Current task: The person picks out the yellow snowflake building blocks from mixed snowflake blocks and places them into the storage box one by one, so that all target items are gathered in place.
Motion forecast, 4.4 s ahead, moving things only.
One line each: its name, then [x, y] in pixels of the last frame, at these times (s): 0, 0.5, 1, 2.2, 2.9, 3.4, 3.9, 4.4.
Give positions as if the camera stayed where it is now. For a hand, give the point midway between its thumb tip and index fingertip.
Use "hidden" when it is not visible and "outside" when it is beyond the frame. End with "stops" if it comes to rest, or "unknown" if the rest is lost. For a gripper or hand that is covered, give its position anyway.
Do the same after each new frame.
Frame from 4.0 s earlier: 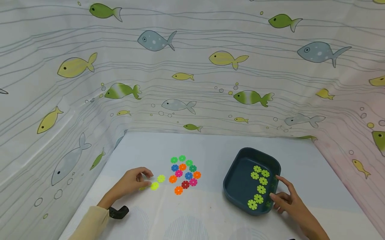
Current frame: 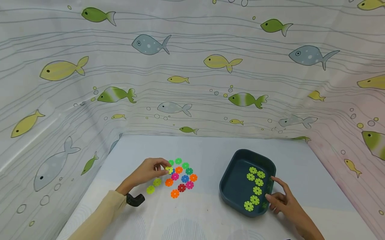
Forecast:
yellow snowflake block: [169, 169] [175, 169] [187, 171] [217, 175] [231, 178] [239, 178] [248, 181] [249, 184]
left hand: [166, 171] [172, 170] [183, 172] [214, 176] [228, 180] [237, 178] [246, 182] [248, 185]

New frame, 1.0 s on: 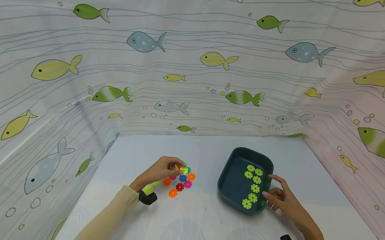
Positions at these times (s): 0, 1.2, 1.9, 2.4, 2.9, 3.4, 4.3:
yellow snowflake block: [184, 170] [214, 174] [228, 177] [237, 176] [246, 180] [247, 182] [247, 184]
left hand: [180, 172] [212, 175] [226, 178] [234, 177] [244, 180] [246, 183] [246, 186]

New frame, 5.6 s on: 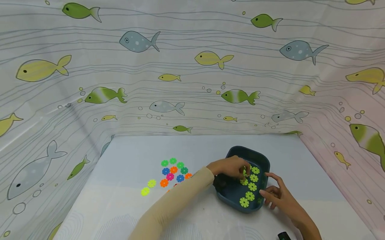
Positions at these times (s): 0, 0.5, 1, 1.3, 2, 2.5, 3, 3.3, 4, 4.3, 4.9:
left hand: [244, 179] [239, 171] [228, 170] [219, 169] [201, 169] [185, 168] [168, 171] [160, 174] [150, 182] [149, 183] [146, 185]

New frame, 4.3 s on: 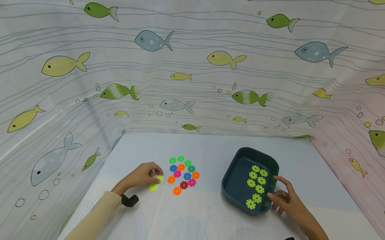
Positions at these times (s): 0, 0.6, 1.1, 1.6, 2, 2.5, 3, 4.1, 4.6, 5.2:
yellow snowflake block: [160, 179] [158, 179] [158, 178] [161, 176] [164, 176] [169, 173] [176, 171] [192, 169] [200, 169] [208, 169]
left hand: [157, 179] [154, 180] [155, 178] [158, 178] [161, 177] [166, 174] [173, 172] [190, 170] [196, 170] [206, 169]

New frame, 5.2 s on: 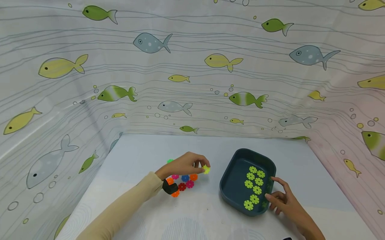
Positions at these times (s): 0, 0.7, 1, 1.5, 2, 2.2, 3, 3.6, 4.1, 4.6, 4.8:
yellow snowflake block: [206, 169] [223, 171] [228, 173] [239, 178] [246, 182] [246, 184] [249, 191] stops
left hand: [203, 170] [220, 172] [226, 174] [238, 179] [245, 183] [246, 184] [248, 192] [246, 193] [246, 193] [248, 184] [247, 180]

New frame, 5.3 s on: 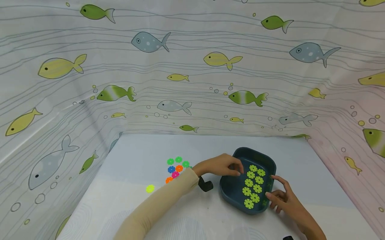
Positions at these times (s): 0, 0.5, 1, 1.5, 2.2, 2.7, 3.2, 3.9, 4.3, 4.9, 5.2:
left hand: [239, 175] [230, 174] [217, 175] [199, 172] [173, 172] [159, 180] [151, 185] [147, 188] [146, 190] [146, 188] [149, 186]

